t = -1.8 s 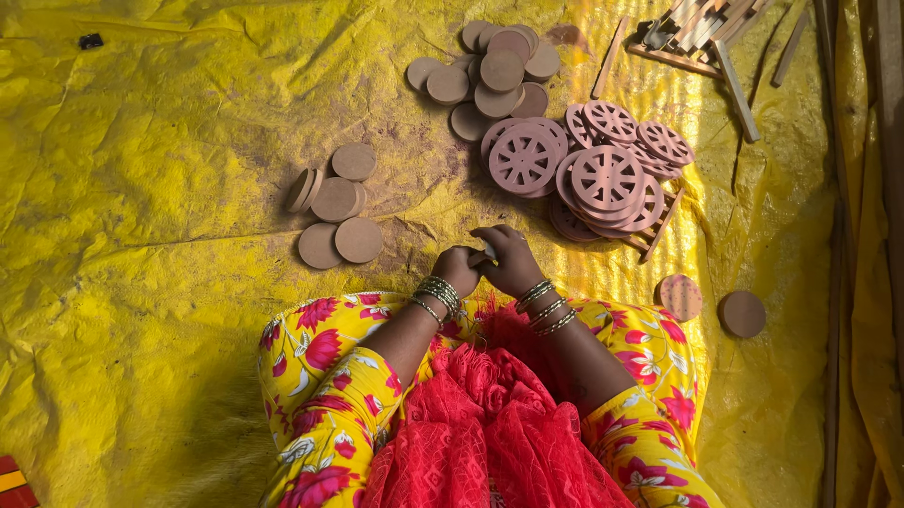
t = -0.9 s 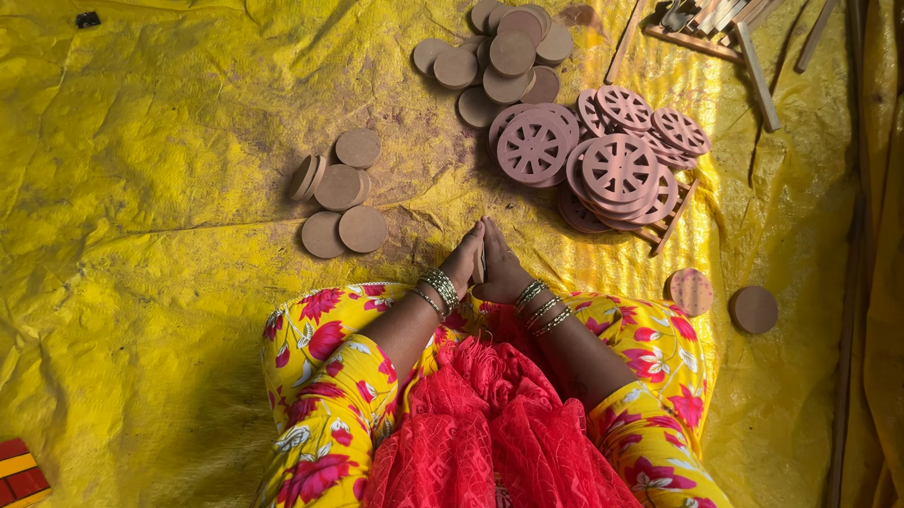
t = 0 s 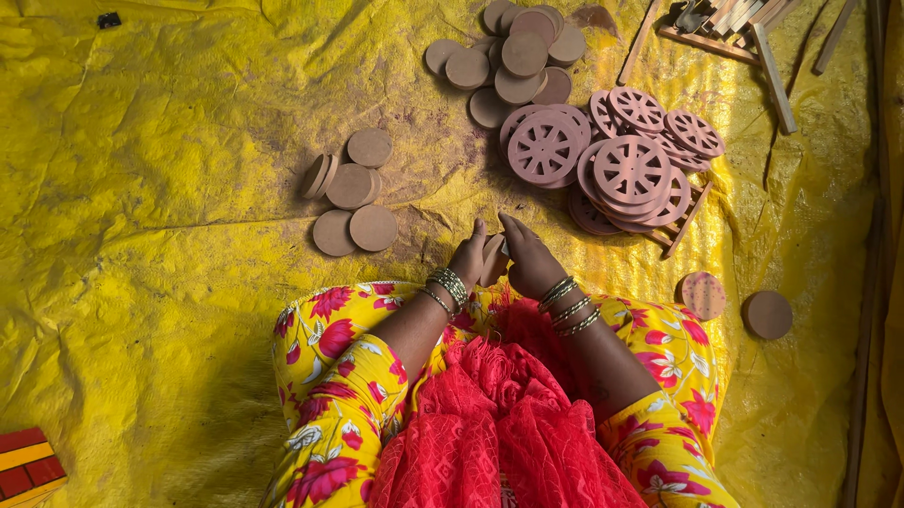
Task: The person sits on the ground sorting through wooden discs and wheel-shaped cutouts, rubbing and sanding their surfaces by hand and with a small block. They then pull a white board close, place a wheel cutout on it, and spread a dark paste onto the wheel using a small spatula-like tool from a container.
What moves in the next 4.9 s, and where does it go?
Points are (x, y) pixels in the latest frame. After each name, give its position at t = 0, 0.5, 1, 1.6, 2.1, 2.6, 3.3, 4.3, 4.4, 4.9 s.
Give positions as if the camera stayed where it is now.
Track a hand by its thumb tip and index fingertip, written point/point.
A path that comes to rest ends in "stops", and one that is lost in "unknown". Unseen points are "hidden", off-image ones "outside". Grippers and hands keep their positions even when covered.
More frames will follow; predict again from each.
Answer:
dark sandpaper piece: (491, 259) (507, 246) (495, 253) (489, 256) hidden hidden (506, 244) (503, 237) (499, 243) (445, 200)
plain wooden disc: (492, 257) (497, 260) hidden hidden (490, 252) (498, 250) hidden (495, 239) (490, 234) (432, 195)
left hand: (479, 217)/(510, 239) (491, 228)/(506, 235) (487, 221)/(504, 247) (483, 219)/(503, 245) (480, 217)/(501, 248) (491, 222)/(502, 257) (492, 228)/(503, 255) (523, 245)/(521, 233) (511, 227)/(513, 218) (450, 181)/(447, 167)
right hand: (513, 265)/(501, 210) (503, 260)/(492, 218) (493, 260)/(485, 219) (498, 266)/(489, 220) (497, 266)/(502, 215) (512, 259)/(507, 209) (504, 256)/(499, 211) (494, 266)/(513, 207) (501, 263)/(508, 214) (512, 333)/(511, 295)

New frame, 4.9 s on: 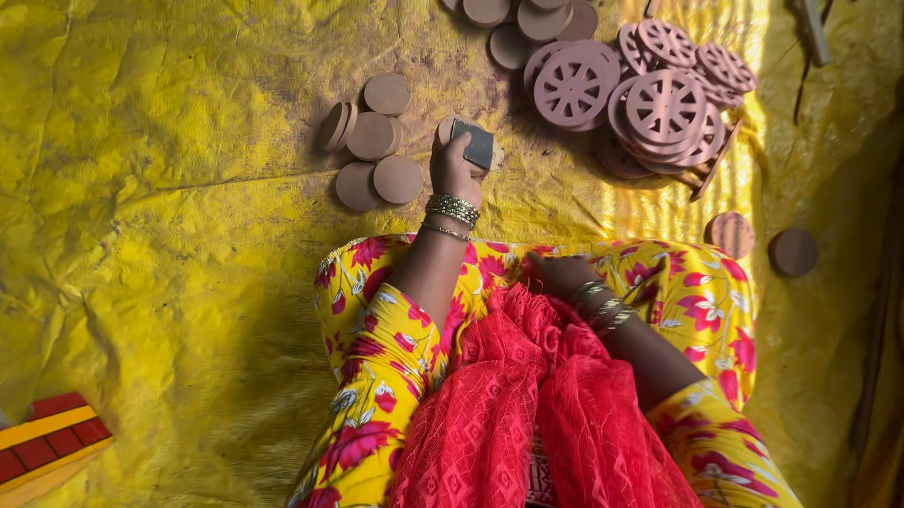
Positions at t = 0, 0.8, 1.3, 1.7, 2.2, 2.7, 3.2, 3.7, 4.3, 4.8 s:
dark sandpaper piece: (475, 145) (446, 168) (295, 196) (313, 192) (286, 215) (267, 261) (268, 247) stops
plain wooden disc: (460, 140) (431, 169) (286, 201) (302, 194) (277, 215) (257, 262) (266, 245) stops
pile of pink wheel cutouts: (643, 99) (643, 99) (643, 99) (650, 114) (690, 136) (700, 161) (679, 166) (652, 181) (709, 193) (717, 186)
left hand: (465, 131)/(460, 116) (426, 133)/(433, 125) (279, 204)/(288, 194) (291, 223)/(297, 210) (261, 238)/(260, 227) (246, 267)/(219, 258) (492, 131)/(483, 116) (583, 124)/(561, 96) (647, 221)/(671, 156) (587, 218)/(599, 175)
right hand: (529, 286)/(526, 249) (472, 238)/(457, 251) (518, 140)/(509, 126) (522, 116)/(523, 85) (602, 120)/(624, 94) (623, 156)/(648, 124) (804, 220)/(840, 204) (752, 273)/(749, 247) (798, 295)/(783, 269) (789, 292)/(781, 281)

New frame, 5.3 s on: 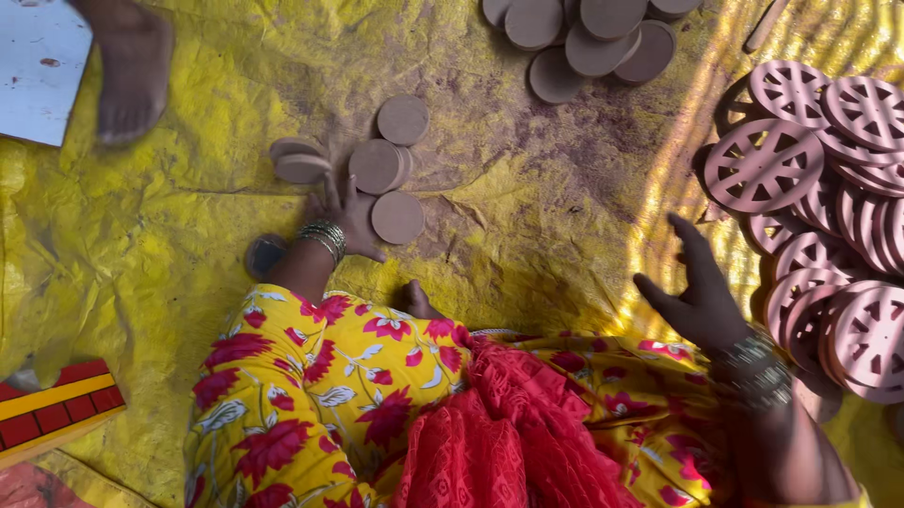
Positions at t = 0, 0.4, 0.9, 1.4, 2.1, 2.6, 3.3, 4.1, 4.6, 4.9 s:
small pile of wooden discs: (374, 174) (392, 166) (377, 187) (290, 295) (269, 288) stops
paint-stained white board: (34, 68) (34, 68) (34, 68) (34, 68) (34, 68) (34, 68) (34, 68) (431, 140) (506, 166) (507, 172)
left hand: (384, 260)/(353, 172) (428, 258)/(406, 169) (427, 247)/(403, 181) (323, 329)/(293, 265) (570, 140)/(536, 74) (575, 94)/(556, 51) (284, 183)/(251, 184) (363, 144)/(359, 155) (423, 165)/(414, 178) (411, 164)/(370, 181)
right hand: (643, 283)/(675, 221) (450, 189)/(458, 138) (414, 198)/(415, 167) (359, 266)/(344, 252) (592, 130)/(622, 75) unknown

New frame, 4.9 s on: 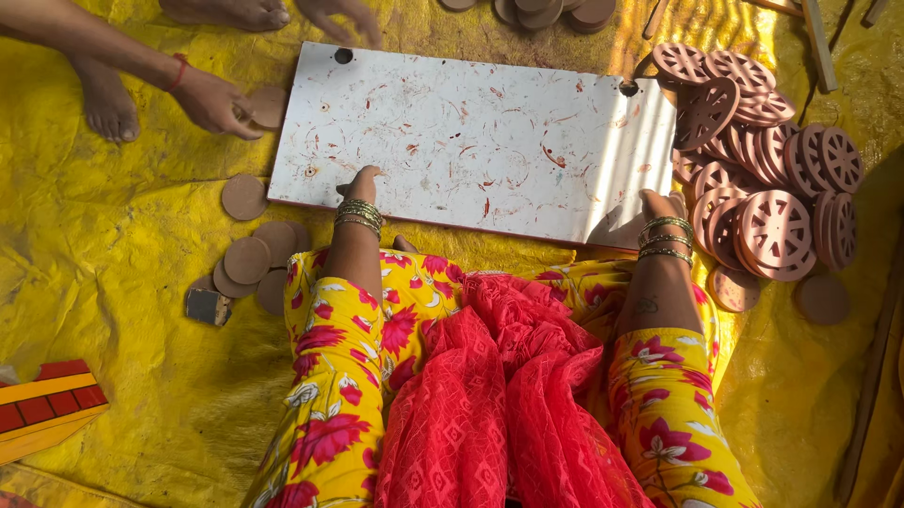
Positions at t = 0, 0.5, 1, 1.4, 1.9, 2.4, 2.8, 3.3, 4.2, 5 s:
paint-stained white board: (473, 143) (474, 146) (458, 144) (461, 142) (458, 144) stops
left hand: (381, 167)/(342, 190) (398, 162)/(364, 164) (402, 163)/(375, 161) (406, 162)/(378, 160) (433, 156)/(421, 144) (458, 167)/(447, 143) (475, 172)/(454, 143) (478, 177)/(456, 147) (494, 190)/(469, 151) (444, 162)/(389, 150)
right hand: (640, 192)/(663, 195) (640, 189)/(658, 203) (617, 190)/(628, 200) (610, 194)/(628, 203) (615, 194)/(625, 209) (613, 191)/(645, 188) (605, 188)/(650, 162) (578, 207)/(610, 168) (570, 207)/(586, 177) (596, 202)/(634, 170)

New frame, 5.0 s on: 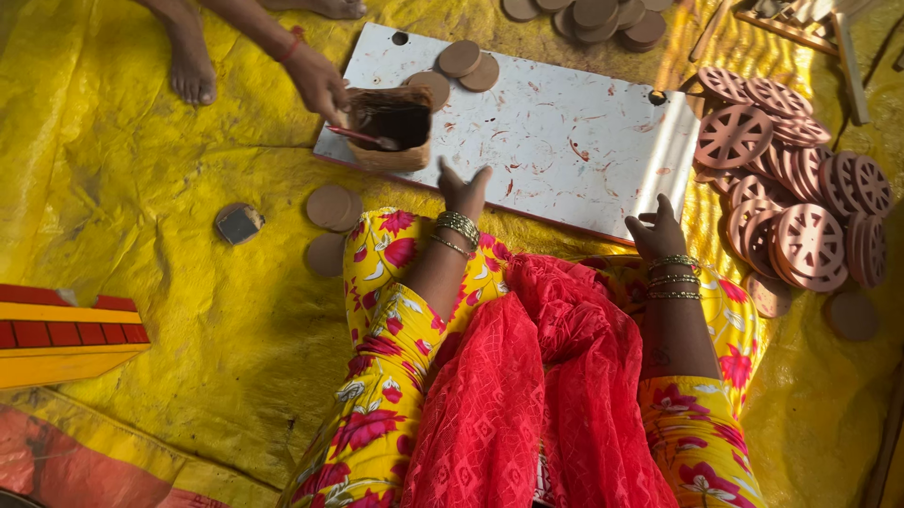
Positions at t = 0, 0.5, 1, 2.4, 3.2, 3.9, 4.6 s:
square container of dark paste: (387, 127) (447, 142) (452, 134) (809, 412) (774, 399) (780, 400) (782, 398)
red-handled brush: (362, 135) (362, 135) (362, 135) (362, 135) (863, 325) outside outside
left hand: (486, 163)/(435, 147) (461, 146)/(460, 165) (456, 171)/(426, 159) (740, 409)/(751, 390) (744, 356)/(727, 326) (744, 349)/(730, 325) (742, 369)/(725, 343)
right hand: (626, 217)/(665, 191) (609, 237)/(626, 211) (591, 239)/(606, 213) (816, 476)/(818, 456) (757, 362)/(773, 364) (812, 429)/(825, 438) (789, 421)/(792, 423)

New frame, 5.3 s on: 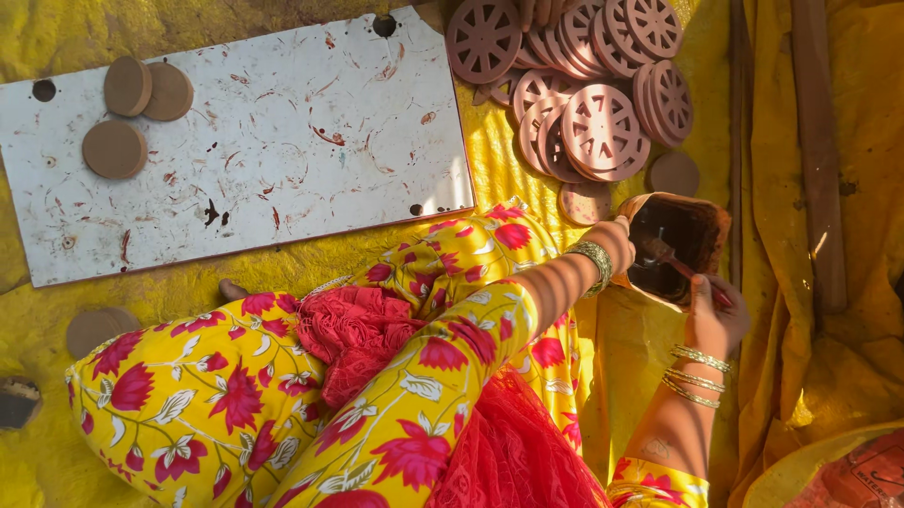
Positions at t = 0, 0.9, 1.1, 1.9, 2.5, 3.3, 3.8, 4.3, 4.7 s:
pile of pink wheel cutouts: (582, 78) (582, 78) (582, 78) (641, 69) (624, 68) stops
square container of dark paste: (671, 250) (500, 120) (492, 126) (535, 150) (530, 141) (543, 139) stops
red-handled brush: (686, 272) (515, 132) (531, 134) (531, 134) (533, 136) (532, 157) (549, 169) (583, 182) (608, 183)
pink spoked wheel cutout: hidden hidden hidden hidden hidden (383, 49) (383, 49) (378, 68) (371, 70)
left hand: (601, 262)/(610, 256) (451, 154)/(454, 157) (444, 163)/(447, 168) (485, 177)/(483, 176) (499, 166)/(475, 160) (433, 185)/(429, 168) (417, 195)/(414, 182) (396, 103)/(398, 103) (385, 102)/(386, 98)
right hand: (698, 278)/(704, 278) (581, 168)/(577, 152) (525, 190)/(530, 169) (575, 114)/(587, 95) (559, 171)/(561, 156) (575, 165)/(582, 158) (592, 168)/(599, 170) (642, 188)/(645, 190) (676, 189)/(677, 198)

